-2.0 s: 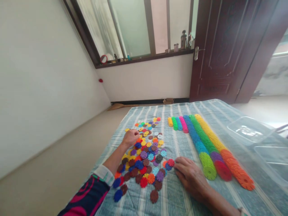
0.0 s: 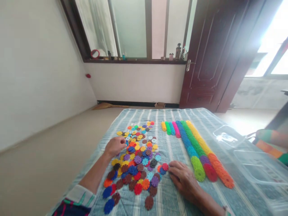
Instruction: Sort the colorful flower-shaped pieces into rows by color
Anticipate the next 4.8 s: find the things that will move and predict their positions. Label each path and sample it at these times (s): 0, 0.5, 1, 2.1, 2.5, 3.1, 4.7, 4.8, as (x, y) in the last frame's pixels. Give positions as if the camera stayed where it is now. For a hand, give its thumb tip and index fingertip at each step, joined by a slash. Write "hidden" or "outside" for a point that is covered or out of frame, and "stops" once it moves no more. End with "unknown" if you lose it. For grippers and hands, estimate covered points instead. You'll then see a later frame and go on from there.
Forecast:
teal flower-shaped piece: hidden (160, 154) (159, 153) (173, 131) (163, 140) (174, 128) (172, 132) (171, 132)
yellow flower-shaped piece: hidden hidden hidden (174, 134) (164, 144) hidden hidden hidden
left hand: (126, 145)/(124, 146) (160, 154)/(159, 154) (161, 153)/(159, 154) (157, 149)/(157, 154) (158, 149)/(157, 145) (154, 148)/(156, 148) (155, 149)/(157, 153) (155, 149)/(157, 153)
right hand: (171, 174)/(167, 174) (172, 164)/(168, 160) (162, 155)/(158, 155) (176, 131)/(173, 130) (162, 140)/(163, 139) (176, 130)/(173, 130) (174, 133)/(173, 133) (173, 134)/(172, 133)

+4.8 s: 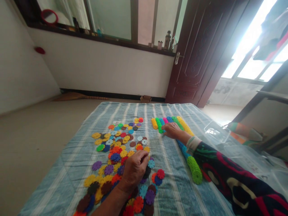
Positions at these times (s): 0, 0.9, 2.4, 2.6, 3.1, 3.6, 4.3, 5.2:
teal flower-shaped piece: hidden hidden (134, 128) (138, 128) (165, 133) (165, 133) hidden (165, 133)
blue flower-shaped piece: hidden hidden hidden hidden hidden hidden (137, 129) (163, 126)
left hand: (148, 156)/(150, 159) (147, 157)/(149, 162) (139, 159)/(145, 158) stops
right hand: (165, 133)/(164, 132) (160, 135)/(159, 134) (136, 129)/(134, 130) (141, 126)/(139, 127) (167, 131)/(165, 132) (167, 132)/(164, 131) (138, 133)/(137, 133) (162, 128)/(160, 130)

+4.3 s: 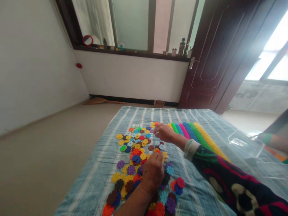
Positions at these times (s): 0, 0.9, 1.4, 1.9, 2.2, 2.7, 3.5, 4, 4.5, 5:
blue flower-shaped piece: (154, 132) (180, 130) (182, 139) (182, 138) (182, 138) hidden hidden hidden hidden hidden
green flower-shaped piece: (139, 128) (139, 128) (139, 128) (139, 128) (139, 128) (139, 128) (139, 128) (139, 128) (139, 131) (147, 129)
right hand: (156, 135)/(155, 136) (179, 132)/(177, 134) (186, 137)/(182, 137) (183, 139)/(179, 139) (184, 140)/(179, 138) (174, 139)/(172, 139) (146, 135)/(148, 137) (143, 132)/(141, 131) (142, 131)/(140, 130) (146, 131)/(147, 127)

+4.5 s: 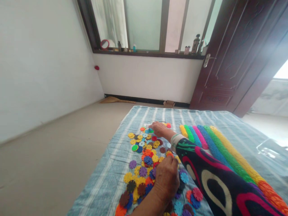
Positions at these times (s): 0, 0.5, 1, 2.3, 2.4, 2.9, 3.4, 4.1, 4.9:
green flower-shaped piece: (151, 130) (159, 129) (176, 126) (191, 137) (191, 137) hidden hidden hidden (192, 139)
teal flower-shaped piece: hidden hidden (147, 130) (147, 130) (147, 130) (147, 130) (147, 130) (157, 129) (199, 142)
left hand: (172, 167)/(176, 166) (172, 167)/(177, 168) (171, 163)/(176, 166) (172, 161)/(175, 166) (172, 162)/(175, 166) (171, 164)/(175, 166) (172, 167)/(176, 167) (171, 163)/(176, 164) (172, 161)/(175, 165)
right hand: (153, 130)/(151, 129) (158, 130)/(158, 126) (175, 125)/(173, 126) (191, 141)/(187, 140) (192, 141)/(187, 140) (168, 135)/(166, 136) (157, 132)/(155, 132) (157, 127)/(157, 126) (200, 140)/(197, 141)

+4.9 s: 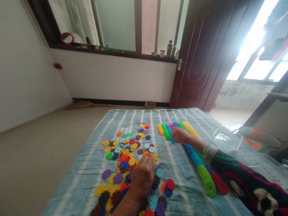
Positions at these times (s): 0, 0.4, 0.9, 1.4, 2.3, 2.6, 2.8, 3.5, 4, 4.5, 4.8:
green flower-shaped piece: (129, 134) (129, 134) (129, 134) (129, 134) (129, 136) (132, 136) (137, 135) (168, 132) (168, 138) hidden hidden
left hand: (149, 164)/(153, 166) (149, 164)/(153, 166) (149, 164)/(153, 167) (149, 167)/(154, 167) (150, 168)/(155, 162) (149, 169)/(154, 166) (150, 167)/(154, 166) (149, 164)/(153, 166) (149, 164)/(153, 167) (150, 167)/(154, 169) (149, 170)/(154, 168)
right hand: (176, 138)/(173, 140) (175, 141)/(170, 139) (174, 142)/(170, 142) (143, 140)/(142, 142) (130, 139)/(130, 137) (134, 138)/(134, 136) (137, 135)/(139, 134) (170, 136)/(171, 137) (169, 138)/(165, 137) (160, 141)/(158, 141) (128, 140)/(124, 138)

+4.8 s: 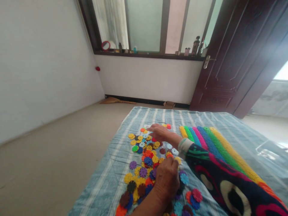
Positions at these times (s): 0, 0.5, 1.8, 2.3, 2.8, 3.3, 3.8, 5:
green flower-shaped piece: hidden (143, 130) (192, 135) (192, 140) hidden hidden hidden (192, 142)
right hand: (150, 134)/(147, 132) (149, 139)/(153, 140) (190, 138)/(189, 139) (192, 139)/(188, 137) (190, 142)/(188, 143) (162, 145)/(160, 147) (159, 144)/(158, 145) (155, 144)/(156, 144)

